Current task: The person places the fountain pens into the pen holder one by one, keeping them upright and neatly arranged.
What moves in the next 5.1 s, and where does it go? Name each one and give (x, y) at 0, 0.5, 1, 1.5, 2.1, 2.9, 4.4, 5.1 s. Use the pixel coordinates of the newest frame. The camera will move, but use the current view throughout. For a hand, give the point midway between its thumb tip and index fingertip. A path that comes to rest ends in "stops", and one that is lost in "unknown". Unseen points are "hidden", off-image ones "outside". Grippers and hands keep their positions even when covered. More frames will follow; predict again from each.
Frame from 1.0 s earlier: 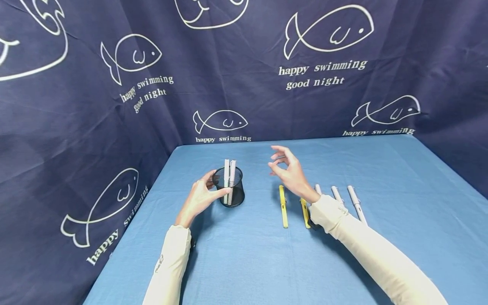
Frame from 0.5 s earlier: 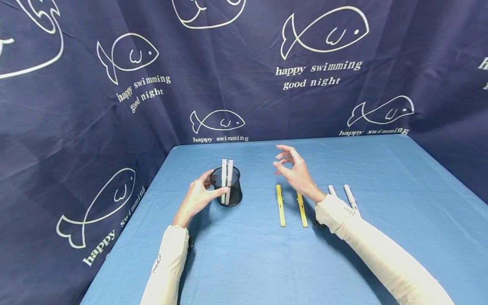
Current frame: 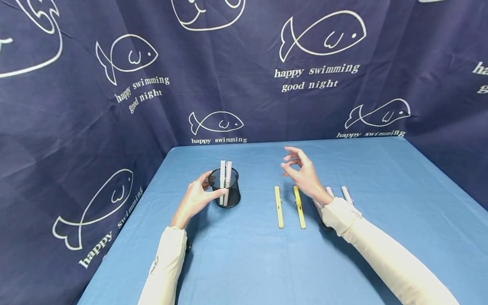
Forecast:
right hand: (288, 156) (295, 157) (304, 157) (310, 158) (318, 159) (329, 161) (348, 166) (352, 171)

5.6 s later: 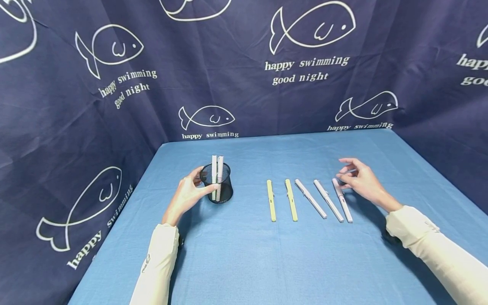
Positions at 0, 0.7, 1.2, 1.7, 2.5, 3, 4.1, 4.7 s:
right hand: (344, 167) (348, 171) (348, 176) (348, 178) (345, 181) stops

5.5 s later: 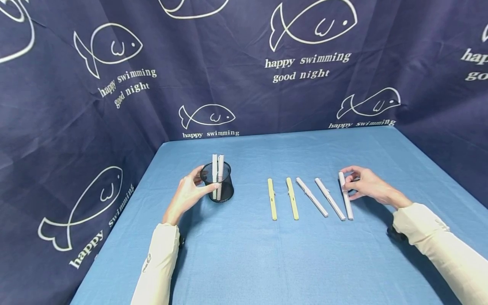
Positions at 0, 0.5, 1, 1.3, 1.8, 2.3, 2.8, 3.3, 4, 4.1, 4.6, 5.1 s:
pale pink fountain pen: (346, 196) (345, 193) (345, 190) (344, 186) (342, 183) (338, 179) (333, 177) (327, 174) (320, 172) (319, 172) (312, 171) (307, 170)
right hand: (347, 180) (346, 175) (346, 172) (346, 170) (345, 167) (342, 163) (337, 160) (331, 158) (324, 156) (323, 156) (318, 155) (311, 153)

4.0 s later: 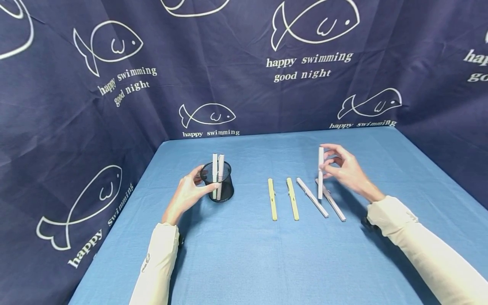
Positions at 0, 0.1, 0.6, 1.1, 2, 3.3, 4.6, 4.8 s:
pale pink fountain pen: (321, 173) (319, 173) (313, 171) (307, 170) (297, 169) (277, 169) (266, 169) (264, 168)
right hand: (325, 157) (324, 157) (319, 155) (312, 153) (301, 152) (281, 152) (270, 153) (268, 152)

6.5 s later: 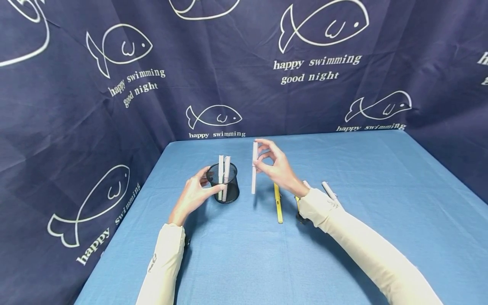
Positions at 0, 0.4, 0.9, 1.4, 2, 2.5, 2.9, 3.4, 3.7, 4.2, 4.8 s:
pale pink fountain pen: (255, 168) (251, 167) (247, 166) (244, 162) (242, 159) (239, 156) (239, 154) (237, 151) (235, 152) (233, 155) (229, 178)
right hand: (259, 151) (256, 150) (252, 149) (250, 146) (247, 142) (245, 139) (244, 137) (243, 134) (242, 134) (238, 138) (238, 142)

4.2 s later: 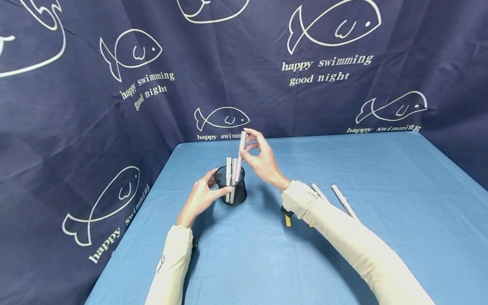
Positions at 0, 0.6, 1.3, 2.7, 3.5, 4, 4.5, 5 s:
pale pink fountain pen: (240, 157) (237, 180) stops
right hand: (246, 140) (245, 144) (255, 145) (279, 145) (297, 145) (305, 145) (312, 145) (319, 145)

